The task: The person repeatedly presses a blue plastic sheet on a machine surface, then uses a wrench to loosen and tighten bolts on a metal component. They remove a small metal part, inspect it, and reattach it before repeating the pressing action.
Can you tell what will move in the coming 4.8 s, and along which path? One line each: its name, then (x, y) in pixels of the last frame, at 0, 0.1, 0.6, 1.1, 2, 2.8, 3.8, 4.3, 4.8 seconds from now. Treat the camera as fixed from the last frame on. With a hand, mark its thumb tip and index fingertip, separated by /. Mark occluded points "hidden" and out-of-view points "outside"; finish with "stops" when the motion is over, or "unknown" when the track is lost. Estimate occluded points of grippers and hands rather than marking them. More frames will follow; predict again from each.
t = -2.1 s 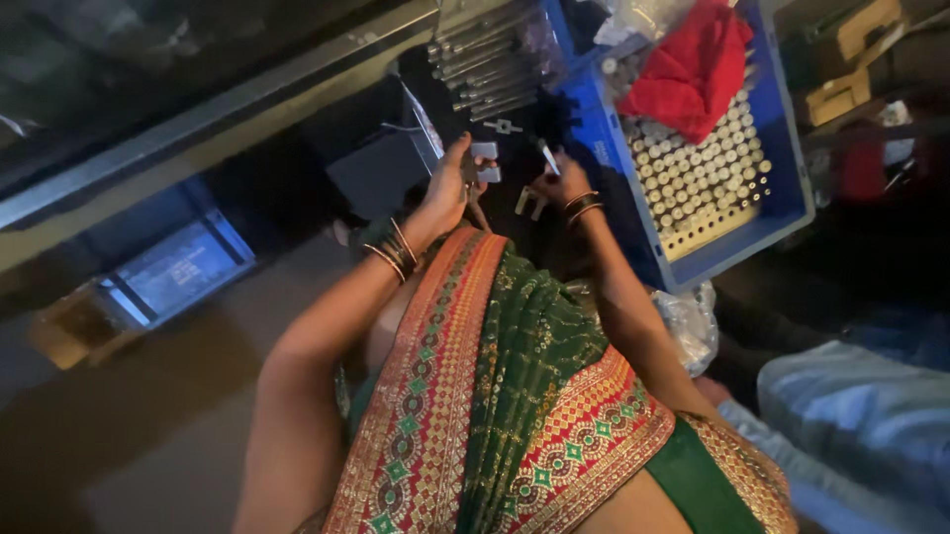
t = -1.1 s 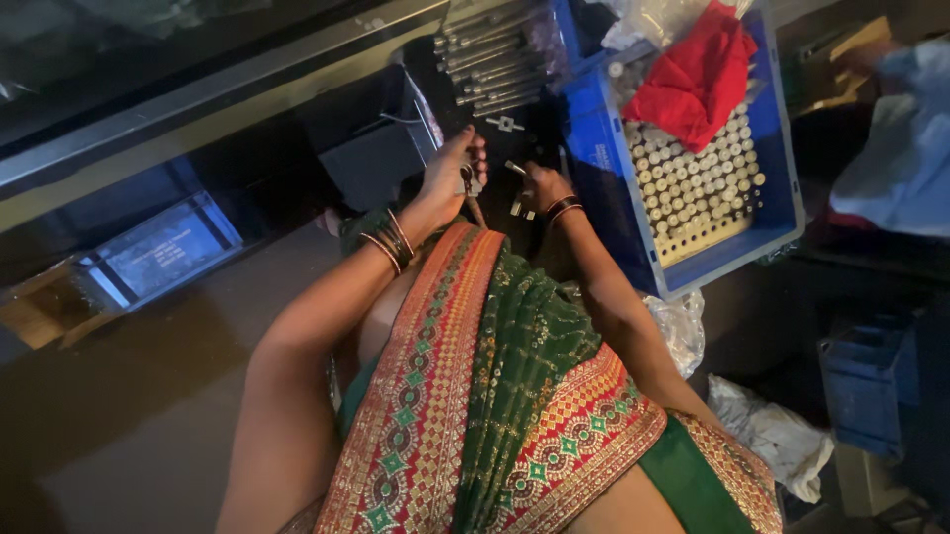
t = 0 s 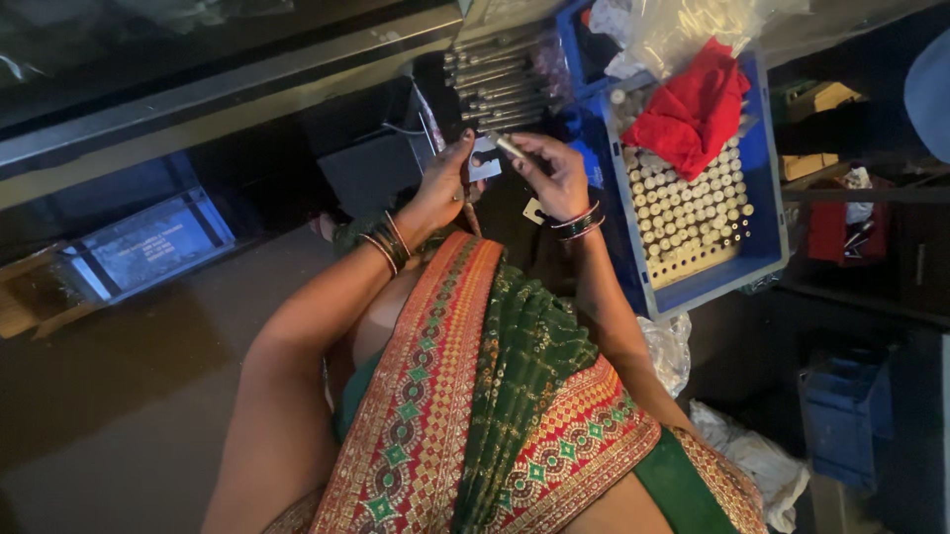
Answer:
steel rod: (512, 150) (507, 154) (499, 155) (478, 150) (481, 152) (497, 174) (529, 177) (530, 113) (553, 147)
notched metal gauge plate: (482, 163) (485, 165) (473, 169) (467, 167) (467, 164) (482, 173) (464, 178) hidden hidden
slotted metal gauge plate: (534, 211) (534, 211) (534, 211) (534, 211) (534, 211) (534, 211) (506, 178) (491, 162) (477, 145)
left hand: (468, 136)/(478, 150) (468, 134)/(477, 150) (462, 133)/(469, 161) (456, 132)/(467, 154) (454, 131)/(462, 161) (481, 145)/(489, 165) (465, 139)/(474, 155) (487, 163)/(487, 175) (481, 161)/(480, 158)
right hand: (519, 162)/(517, 147) (513, 166)/(515, 149) (505, 168)/(507, 149) (501, 161)/(493, 144) (494, 167)/(491, 149) (489, 190)/(492, 180) (519, 204)/(535, 196) (501, 159)/(524, 134) (562, 152)/(562, 135)

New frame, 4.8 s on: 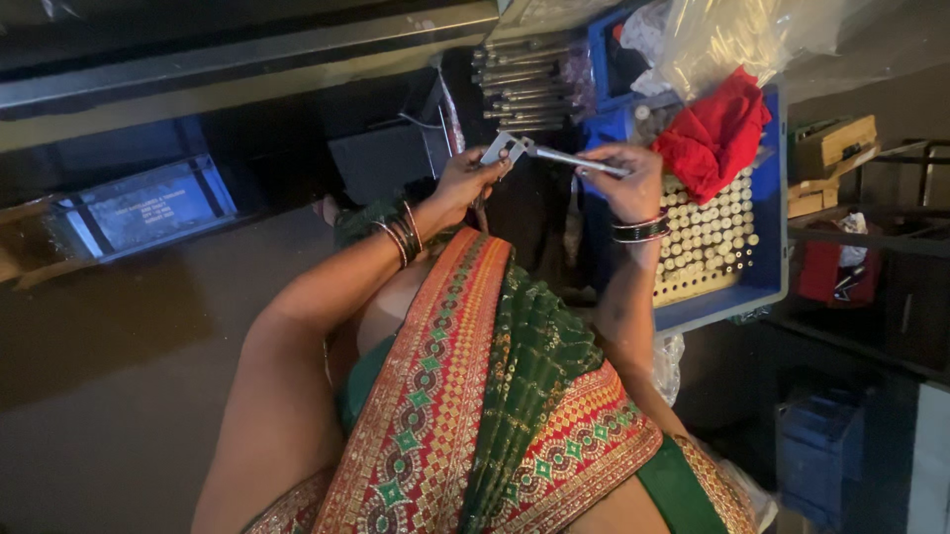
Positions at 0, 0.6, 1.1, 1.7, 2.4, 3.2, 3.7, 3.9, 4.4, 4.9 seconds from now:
steel rod: (579, 162) (541, 143) hidden hidden (530, 180) (630, 201) (736, 293) (745, 297) (728, 288) hidden
slotted metal gauge plate: (503, 150) (523, 156) (531, 161) (512, 180) hidden hidden (552, 212) stops
left hand: (504, 166)/(503, 163) (504, 152)/(514, 166) (508, 162)/(518, 171) (512, 154)/(505, 177) (517, 146)/(531, 173) (634, 221)/(648, 186) (623, 279)/(671, 267) (609, 272)/(649, 256) (618, 269)/(658, 251) (550, 197)/(576, 174)
right hand: (588, 168)/(590, 151) (498, 179)/(529, 140) (506, 160)/(519, 157) (521, 183)/(520, 179) (526, 181)/(521, 176) (625, 216)/(630, 209) (756, 294)/(764, 298) (761, 297)/(768, 300) (742, 288)/(744, 290) (654, 213)/(658, 208)

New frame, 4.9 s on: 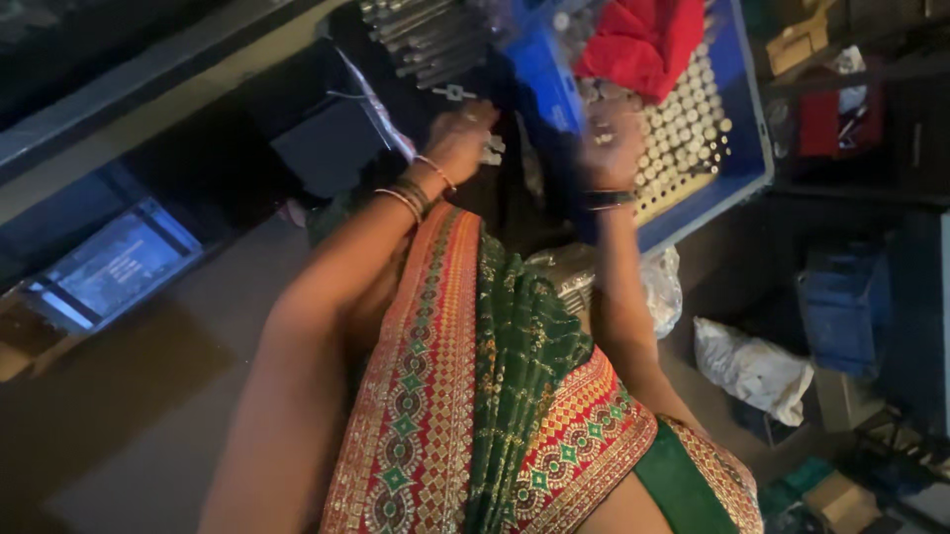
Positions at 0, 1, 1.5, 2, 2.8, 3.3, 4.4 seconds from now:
small cross-shaped metal gauge: (454, 92) hidden hidden (457, 112) (456, 112) (456, 113) hidden
steel rod: hidden hidden hidden (449, 127) (461, 129) (471, 127) hidden
left hand: (480, 142)/(497, 108) (441, 140)/(432, 106) (442, 134)/(432, 107) (464, 145)/(434, 123) (472, 128)/(439, 134) (475, 137)/(441, 123) (387, 79)/(411, 103)
right hand: (594, 125)/(596, 119) (452, 83)/(439, 68) (448, 76)/(442, 59) (487, 116)/(481, 101) (467, 142)/(465, 142) (477, 140)/(467, 133) (447, 85)/(451, 89)

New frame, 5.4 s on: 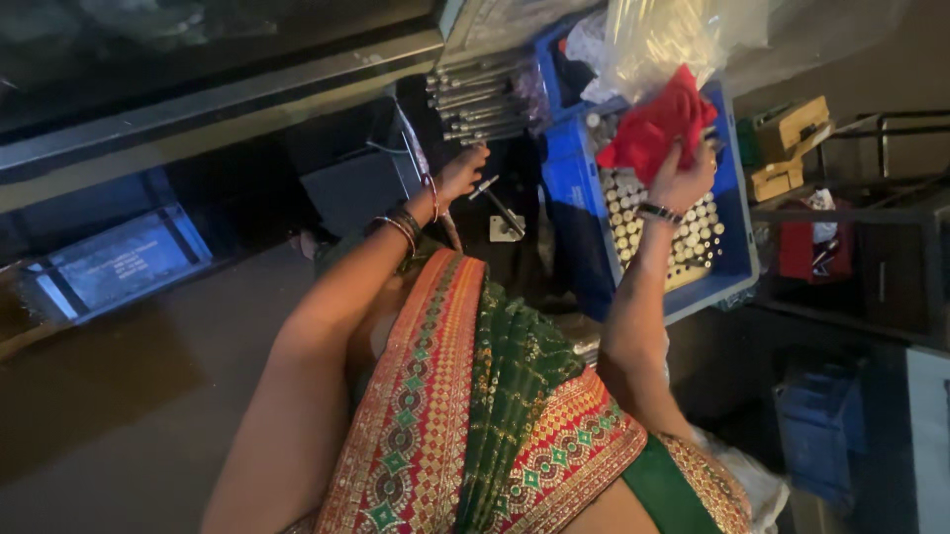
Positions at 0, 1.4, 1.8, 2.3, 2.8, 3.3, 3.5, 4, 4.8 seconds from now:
red cloth: (659, 131) (549, 148) stops
left hand: (481, 148)/(489, 151) (407, 97)/(406, 4) outside unknown
right hand: (658, 137)/(690, 130) (446, 63)/(456, 26) outside outside outside outside outside outside outside

